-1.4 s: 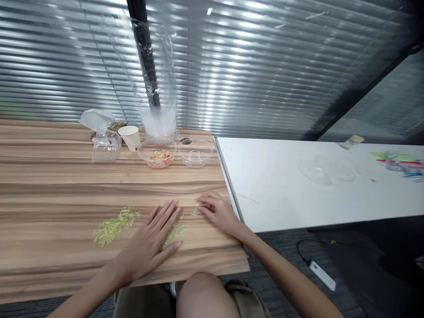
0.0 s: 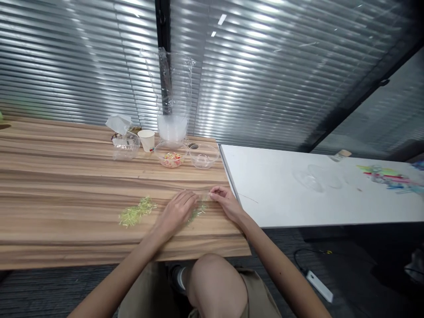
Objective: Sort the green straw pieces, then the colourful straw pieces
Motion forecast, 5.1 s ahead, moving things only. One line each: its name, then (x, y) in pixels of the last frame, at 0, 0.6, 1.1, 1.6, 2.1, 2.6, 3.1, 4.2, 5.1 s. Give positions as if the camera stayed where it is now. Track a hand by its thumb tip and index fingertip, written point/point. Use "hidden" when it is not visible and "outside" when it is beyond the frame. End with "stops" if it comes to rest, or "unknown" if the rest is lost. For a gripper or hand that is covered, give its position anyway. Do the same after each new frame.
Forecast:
left hand: (196, 204)/(200, 198) (199, 208)/(200, 206) (188, 204)/(195, 204) (183, 204)/(193, 202) (180, 203)/(190, 200) (130, 210)/(130, 210) (139, 210)/(137, 211) (140, 189)/(138, 192) (187, 201)/(187, 203)
right hand: (208, 195)/(210, 196) (199, 204)/(199, 204) (209, 187)/(204, 192) (205, 199)/(204, 199) (205, 199)/(204, 202) (207, 200)/(205, 205) (208, 197)/(204, 202) (212, 193)/(207, 191) (210, 194)/(205, 194)

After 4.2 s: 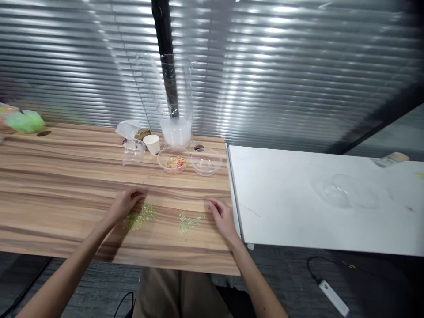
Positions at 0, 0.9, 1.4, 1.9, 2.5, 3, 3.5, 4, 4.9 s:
pile of yellow-green straw pieces: (140, 216) (140, 216) (140, 216) (147, 216) (141, 220) (150, 215) (151, 216) (135, 227) hidden
pile of colourful straw pieces: (176, 163) (176, 163) (176, 163) (174, 164) (172, 174) stops
clear plastic bowl: (174, 160) (174, 160) (174, 160) (173, 161) (169, 171) stops
clear plastic bowl: (206, 162) (206, 162) (206, 162) (206, 162) (206, 162) (206, 161) (206, 164) (149, 302) (154, 265)
left hand: (144, 195)/(144, 196) (182, 214)/(184, 214) (133, 236)/(130, 209) (142, 221)/(154, 205) (145, 206)/(152, 202) (151, 219)/(162, 205) (153, 220)/(163, 208) (156, 215)/(168, 205) (162, 223)/(170, 213)
right hand: (211, 204)/(206, 200) (208, 205)/(203, 204) (199, 203)/(193, 199) (169, 173)/(172, 169) (174, 187)/(175, 192) (200, 168)/(200, 161) (211, 169)/(211, 173) outside (164, 276)/(158, 274)

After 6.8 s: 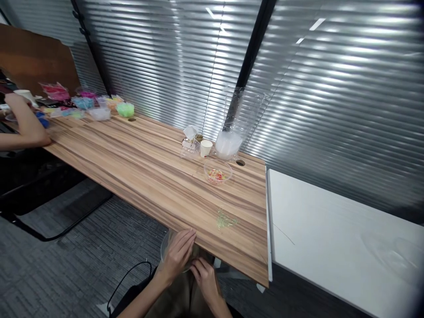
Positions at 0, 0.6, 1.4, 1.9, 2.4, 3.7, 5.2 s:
pile of yellow-green straw pieces: hidden (183, 260) (172, 216) (176, 194) (162, 168) stops
clear plastic bowl: (178, 250) (180, 263) (164, 215) (170, 192) (155, 166) stops
left hand: (189, 245)/(198, 235) (180, 287)/(191, 280) (155, 243)/(169, 243) (161, 209)/(172, 204) (198, 221)/(205, 201) (207, 238)/(219, 224) (216, 226)/(223, 212)
right hand: (195, 266)/(189, 265) (191, 286)/(187, 284) (214, 293)/(207, 275) (218, 287)/(209, 269) (239, 245)/(248, 226) (239, 219)/(237, 219) (244, 222)/(240, 223)

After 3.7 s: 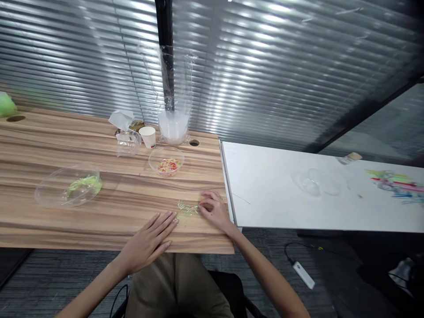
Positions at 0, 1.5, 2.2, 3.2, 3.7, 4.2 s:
pile of pale green straw pieces: (188, 208) (188, 209) (200, 205) (184, 212) stops
left hand: (170, 242)/(180, 223) (176, 227)/(181, 208) (199, 201)/(197, 207) (198, 249)/(195, 249) unknown
right hand: (201, 205)/(199, 207) (207, 206)/(203, 209) (206, 206)/(204, 210) (194, 255)/(193, 260) (181, 263)/(178, 267) (198, 238)/(195, 241)

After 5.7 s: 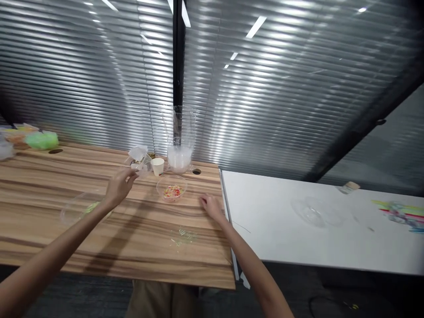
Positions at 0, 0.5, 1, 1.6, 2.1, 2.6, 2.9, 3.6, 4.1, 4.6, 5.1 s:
pile of yellow-green straw pieces: (93, 208) (93, 208) (93, 208) (93, 208) (93, 208) (93, 208) (87, 208) outside (8, 176) stops
pile of pale green straw pieces: (184, 237) (184, 237) (180, 240) (163, 286) outside (131, 253) (118, 215) (14, 191) (23, 185) stops
pile of colourful straw pieces: (173, 192) (173, 192) (173, 192) (173, 192) (173, 192) (173, 192) (173, 192) (173, 192) (173, 192) (181, 190) (187, 191)
clear plastic bowl: (172, 187) (172, 187) (172, 187) (172, 187) (172, 187) (172, 187) (172, 187) (172, 187) (172, 187) (179, 187) (188, 193)
clear plastic bowl: (82, 210) (82, 210) (82, 210) (82, 210) (82, 210) (82, 210) (73, 208) outside outside stops
clear plastic bowl: (139, 167) (141, 222) outside outside outside (122, 255) (107, 216) outside (20, 181) stops
right hand: (203, 200)/(199, 202) (197, 213)/(193, 207) (183, 230)/(183, 218) (148, 278)/(145, 262) (168, 286)/(151, 282) (195, 259)/(189, 251) (194, 262)/(188, 254) (195, 261)/(190, 255) (192, 262)/(183, 259) (202, 238)/(196, 230) (200, 194)/(198, 189)

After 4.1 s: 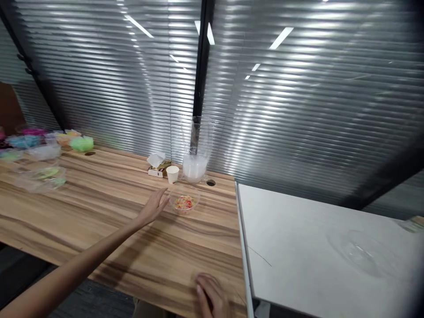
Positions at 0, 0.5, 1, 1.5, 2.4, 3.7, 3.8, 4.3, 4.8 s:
pile of colourful straw pieces: (184, 203) (194, 200) (200, 203) (213, 200) (222, 197) (199, 228) (199, 228) (204, 226) (208, 227)
clear plastic bowl: (184, 201) (192, 197) (201, 204) (216, 197) (222, 194) (202, 211) (202, 211) (215, 200) (213, 197)
left hand: (167, 197)/(168, 189) (184, 196)/(181, 190) (187, 202)/(190, 194) (170, 195)/(169, 192) (212, 231)/(219, 223) (188, 215)/(188, 197) (189, 215)/(187, 197) (196, 225)/(200, 214) (201, 238)/(211, 226)
right hand: (199, 288)/(190, 281) (212, 260)/(206, 249) (214, 208)/(211, 201) (227, 203)/(227, 200) (229, 202)/(232, 192) (220, 215)/(214, 204) (219, 214)/(214, 204) (226, 204)/(232, 195) (228, 203)/(230, 196)

